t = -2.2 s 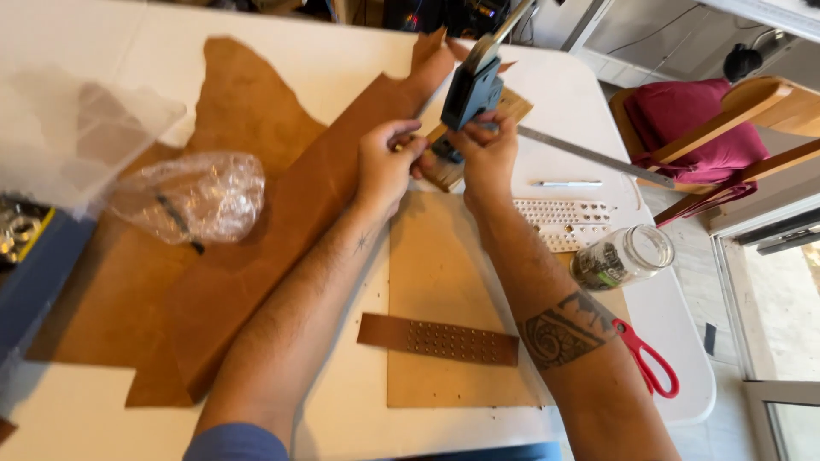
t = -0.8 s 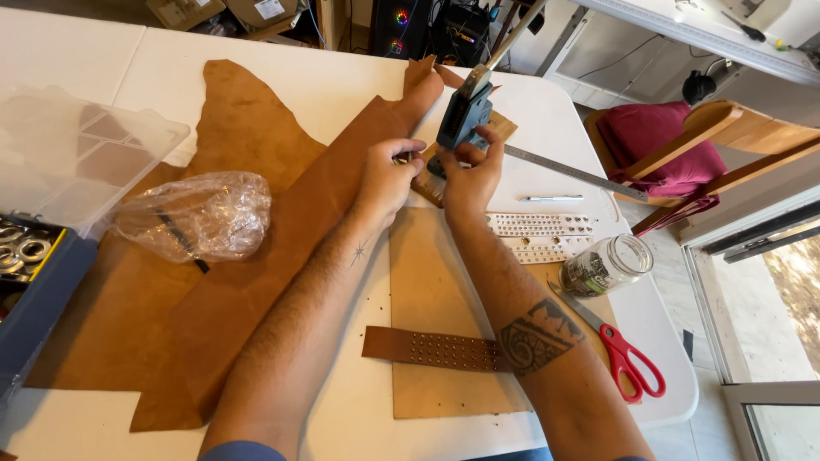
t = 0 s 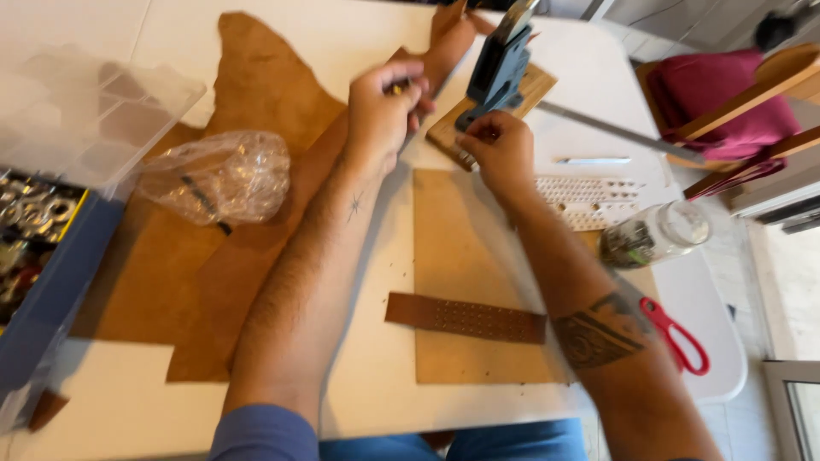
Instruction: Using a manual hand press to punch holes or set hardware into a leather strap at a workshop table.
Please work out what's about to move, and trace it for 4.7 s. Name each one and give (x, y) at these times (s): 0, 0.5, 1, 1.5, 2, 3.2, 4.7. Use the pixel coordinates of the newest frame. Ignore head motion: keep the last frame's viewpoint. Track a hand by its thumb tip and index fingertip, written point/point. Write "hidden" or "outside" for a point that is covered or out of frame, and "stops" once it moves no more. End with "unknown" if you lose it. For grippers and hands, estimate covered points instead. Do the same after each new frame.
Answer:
blue hand press on wooden base: (497, 74) (497, 74) (495, 78) (500, 104) (510, 189) (505, 242) (504, 239)
cylindrical metal die: (398, 87) (396, 83) (393, 79) (405, 74) hidden (438, 412) (450, 349)
left hand: (418, 87)/(425, 67) (418, 89)/(423, 75) (419, 81)/(424, 63) (424, 76)/(434, 58) (370, 40)/(334, 83) (471, 399)/(482, 395) (497, 336)/(498, 326)
right hand: (458, 134)/(470, 132) (476, 154)/(467, 143) (514, 50)/(502, 50) (520, 78)/(506, 76) (524, 164)/(495, 169) (537, 201)/(483, 218) (505, 283)/(518, 280)

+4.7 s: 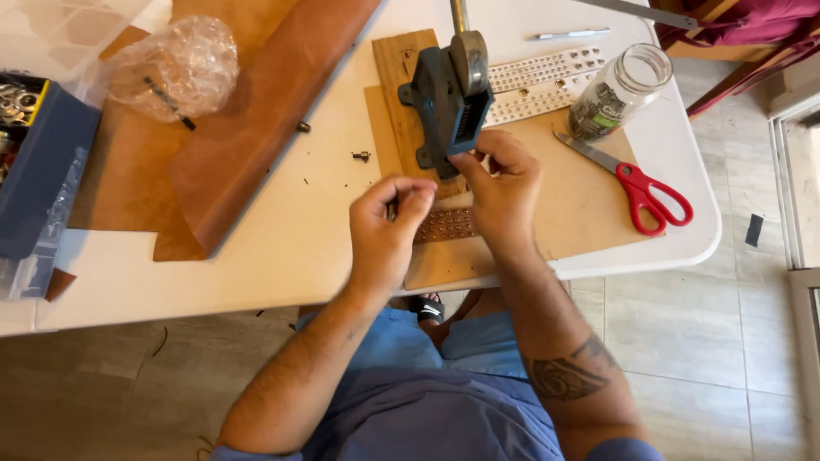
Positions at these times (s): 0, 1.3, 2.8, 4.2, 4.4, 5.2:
cylindrical metal die: (391, 209) (410, 169) (406, 167) (340, 126) stops
small dark setting die: (304, 127) (304, 127) (304, 127) hidden hidden (435, 160)
left hand: (435, 193)/(436, 184) (439, 156)/(433, 155) (443, 155)/(436, 144) (319, 133)/(314, 141) (333, 127)/(335, 123) (434, 159)/(435, 154)
right hand: (450, 150)/(461, 145) (443, 154)/(480, 127) (459, 152)/(495, 102) (446, 154)/(493, 97) (446, 153)/(491, 94) (444, 158)/(491, 101)

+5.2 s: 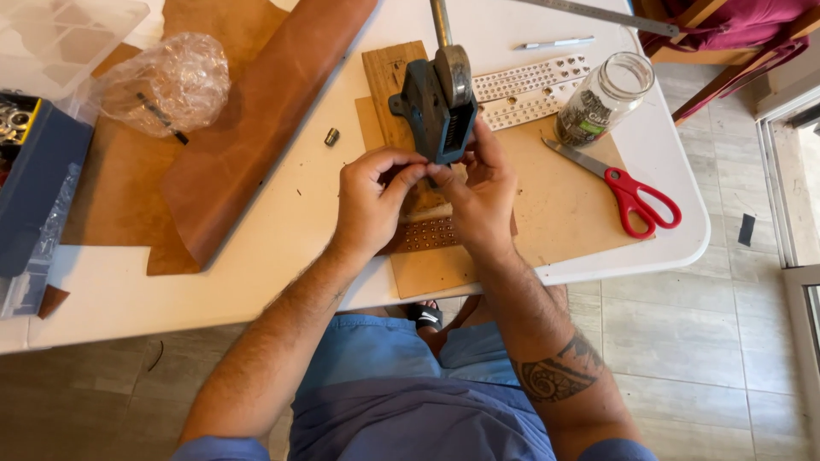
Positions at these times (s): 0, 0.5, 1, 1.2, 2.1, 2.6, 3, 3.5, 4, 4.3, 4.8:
studded brown leather strap: (429, 234) (429, 234) (429, 234) (429, 234) (429, 234) (429, 234) (429, 234) (429, 234) (447, 227) (445, 230) (440, 234)
left hand: (424, 166)/(425, 161) (433, 157)/(435, 158) (435, 155)/(436, 159) (437, 164)/(434, 153) (420, 164)/(423, 159) (422, 169)/(426, 161) (423, 168)/(426, 162) (407, 162)/(400, 141) (410, 252)/(395, 210) (401, 250)/(393, 219) (428, 249)/(416, 220)
right hand: (435, 165)/(478, 108) (440, 159)/(485, 104) (449, 156)/(484, 108) (444, 156)/(483, 105) (450, 152)/(484, 105) (438, 161)/(472, 109) (433, 162)/(459, 116) (489, 171)/(515, 125) (492, 229)/(502, 200) (498, 226)/(507, 194) (485, 225)/(480, 221)

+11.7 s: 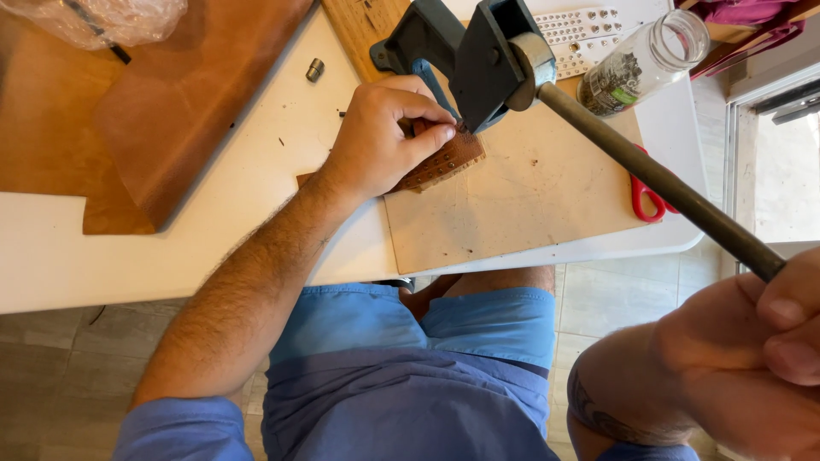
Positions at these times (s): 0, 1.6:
studded brown leather strap: (429, 166) (408, 179)
left hand: (453, 127)/(453, 127) outside/(423, 50)
right hand: outside/(794, 380) (760, 392)/outside

